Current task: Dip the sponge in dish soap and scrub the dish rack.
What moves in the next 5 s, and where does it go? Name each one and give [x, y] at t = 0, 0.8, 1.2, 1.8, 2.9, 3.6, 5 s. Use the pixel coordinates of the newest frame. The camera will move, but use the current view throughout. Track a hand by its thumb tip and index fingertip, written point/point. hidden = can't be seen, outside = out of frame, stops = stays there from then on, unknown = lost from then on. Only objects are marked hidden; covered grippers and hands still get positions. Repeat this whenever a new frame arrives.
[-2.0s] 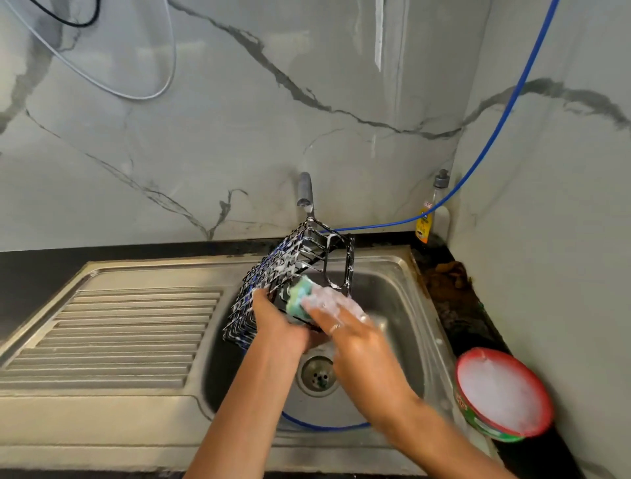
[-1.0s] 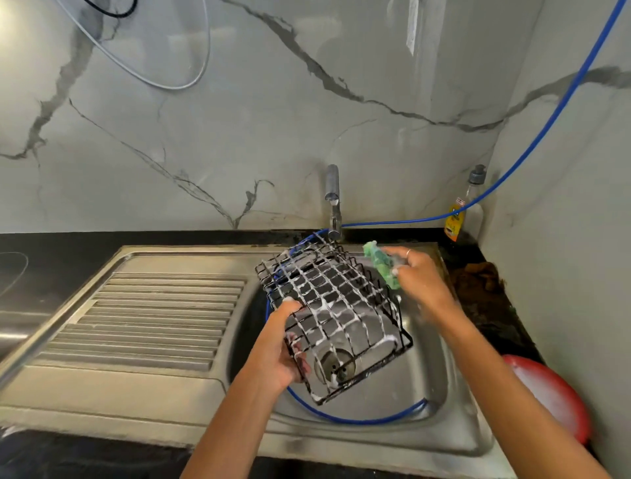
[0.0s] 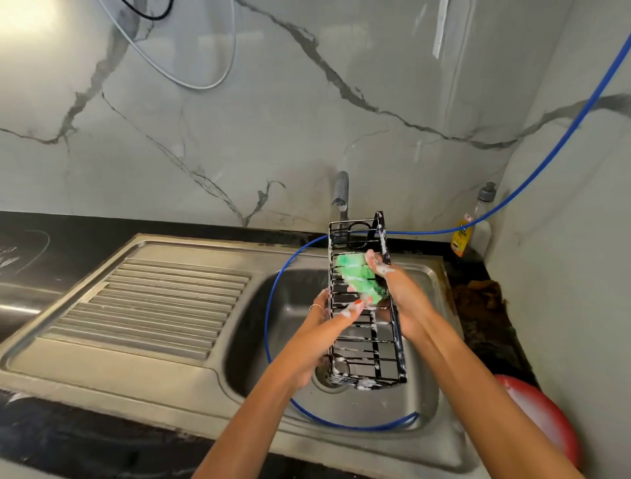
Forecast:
black wire dish rack: [365, 306] [364, 317] [358, 318] [357, 314] [356, 308] [333, 298] [321, 311]
green sponge: [359, 278] [419, 272] [343, 279] [359, 228] [365, 230] [351, 286] [350, 328]
left hand: [366, 300]/[339, 285] [340, 312]/[338, 305] [346, 307]/[338, 292] [343, 306]/[331, 287] [342, 301]/[330, 286] [336, 282]/[320, 285] [305, 305]/[309, 305]
right hand: [363, 252]/[348, 258] [431, 268]/[412, 256] [364, 292]/[341, 261] [357, 232]/[361, 218] [377, 241]/[361, 215] [384, 311]/[349, 275] [386, 368]/[346, 327]

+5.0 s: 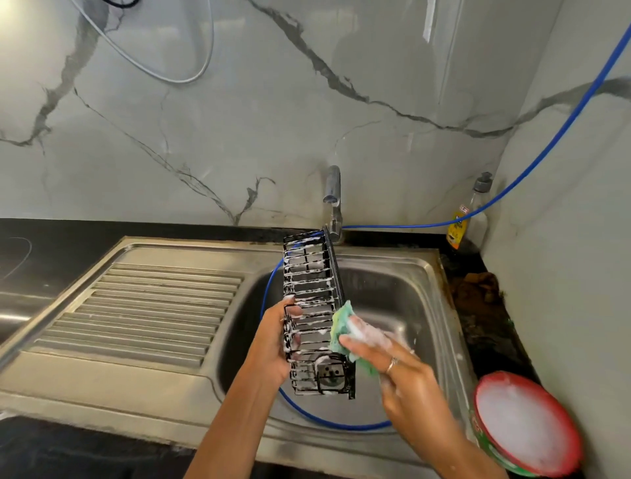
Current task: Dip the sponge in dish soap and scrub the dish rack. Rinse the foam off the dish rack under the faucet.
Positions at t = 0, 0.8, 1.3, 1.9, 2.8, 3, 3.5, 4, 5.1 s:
black wire dish rack: [315, 314] [308, 320] [309, 321] [297, 319] [302, 272] [316, 297] [308, 336] [309, 349] [286, 329]
green sponge: [346, 334] [340, 331] [320, 239] [315, 233] [343, 369] [316, 367] [496, 395] [505, 401] hidden
left hand: [299, 308]/[302, 309] [288, 308]/[296, 315] [269, 306]/[293, 309] [264, 305]/[297, 309] [256, 270]/[286, 278] [292, 292]/[322, 292] [283, 328]/[300, 323] [291, 356]/[303, 339] [261, 323]/[277, 331]
right hand: [384, 373]/[342, 333] [369, 351]/[335, 316] [330, 239]/[316, 221] [332, 231]/[314, 226] [354, 359]/[314, 345] [331, 368]/[299, 347] [509, 400]/[510, 371] [519, 434]/[507, 407] [355, 262]/[344, 268]

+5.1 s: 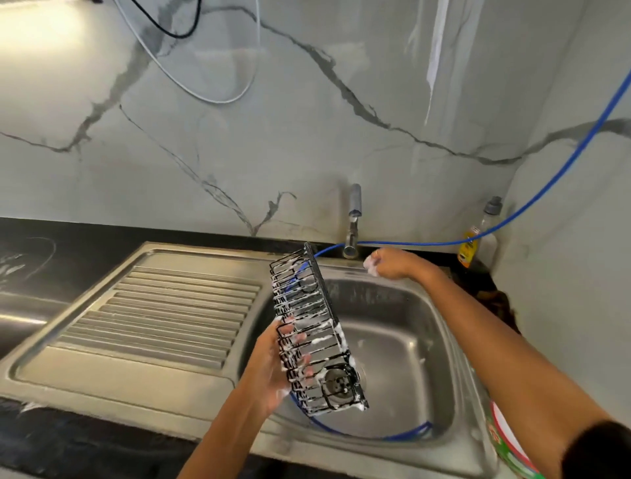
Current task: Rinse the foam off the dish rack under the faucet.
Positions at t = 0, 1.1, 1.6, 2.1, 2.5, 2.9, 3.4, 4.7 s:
black wire dish rack: [315, 331] [316, 322] [340, 316] [351, 306] [355, 313] [362, 305] [344, 308] [338, 272]
left hand: [291, 324]/[307, 333] [298, 304]/[295, 305] [332, 286]/[327, 295] [341, 283]/[344, 292] [341, 285]/[343, 290] [364, 280]/[347, 276] [345, 295]/[344, 280] [347, 252]/[353, 252]
right hand: [377, 273]/[366, 279] [340, 246]/[340, 251] [347, 246]/[344, 244] [336, 249]/[340, 236] [337, 229]/[345, 239] [353, 217]/[350, 238] [352, 269]/[360, 240] [383, 270]/[399, 259]

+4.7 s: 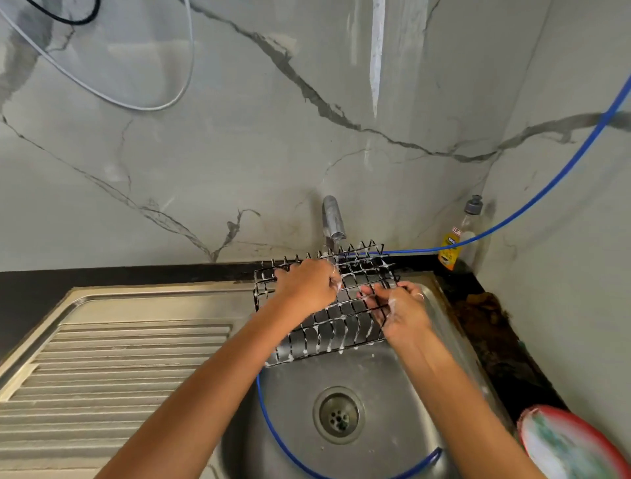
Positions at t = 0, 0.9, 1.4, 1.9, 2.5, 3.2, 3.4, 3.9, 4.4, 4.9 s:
black wire dish rack: [325, 306] [357, 314] [333, 312] [349, 325] [350, 333] [341, 329] [350, 339] [354, 333] [362, 335] [324, 312]
left hand: [334, 283]/[339, 279] [320, 269]/[319, 287] [305, 262]/[304, 270] [328, 288]/[317, 295] [312, 294]/[286, 311] [310, 300]/[293, 303] [320, 303]/[312, 309] [327, 293]/[298, 294] [333, 306]/[306, 297] [320, 297]/[289, 277]
right hand: [376, 296]/[392, 280] [410, 293]/[418, 275] [383, 267]/[381, 254] [350, 242]/[350, 246] [302, 254]/[318, 253] [313, 273]/[304, 252] [302, 249]/[308, 252] [313, 290]/[306, 257] [317, 248]/[324, 254] [332, 344]/[333, 300]

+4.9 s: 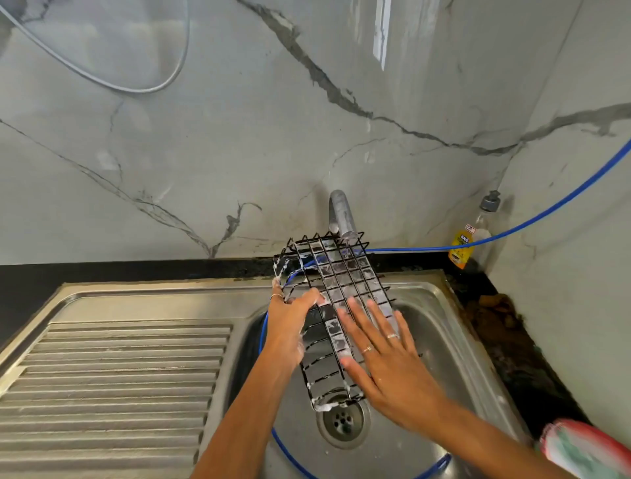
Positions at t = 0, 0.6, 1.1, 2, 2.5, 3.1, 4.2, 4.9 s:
black wire dish rack: [333, 318] [343, 328] [342, 350] [368, 316] [366, 325] [368, 308] [354, 339] [358, 328]
left hand: [329, 300]/[294, 277] [360, 294]/[304, 257] [380, 251]/[359, 230] [362, 254]/[363, 254] [343, 260]/[370, 262] [357, 238]/[377, 244] [326, 257]/[352, 255] [322, 250]/[350, 251]
right hand: [344, 355]/[344, 306] [332, 319]/[366, 281] [368, 316]/[377, 292] [385, 284]/[371, 289] [384, 295]/[366, 306] [394, 278]/[403, 272] [330, 272]/[330, 248] [332, 259]/[334, 244]

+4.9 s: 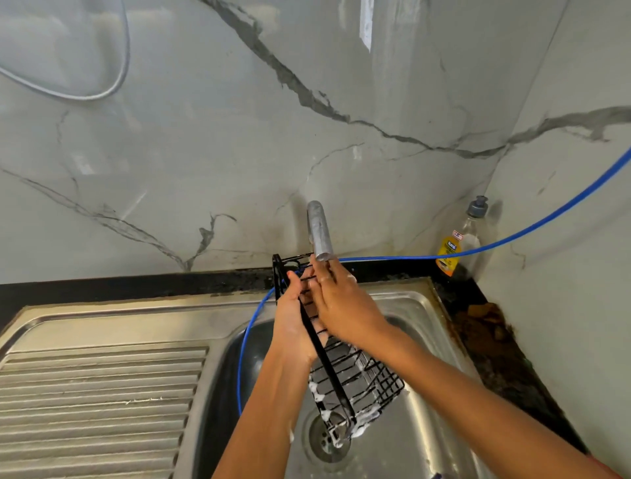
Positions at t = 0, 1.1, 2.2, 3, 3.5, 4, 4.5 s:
black wire dish rack: [337, 356] [350, 355] [358, 346] [295, 330] [329, 348] [306, 338] [321, 353]
left hand: [297, 270]/[327, 270] [294, 278]/[305, 282] [338, 308]/[307, 322] [290, 332]/[251, 338] [303, 340]/[280, 329] [304, 334]/[257, 317] [298, 344]/[270, 328]
right hand: [308, 280]/[312, 260] [288, 265]/[297, 276] [311, 276]/[314, 263] [311, 335]/[295, 299] [299, 255]/[305, 240] [338, 346]/[325, 306] [298, 252]/[307, 257]

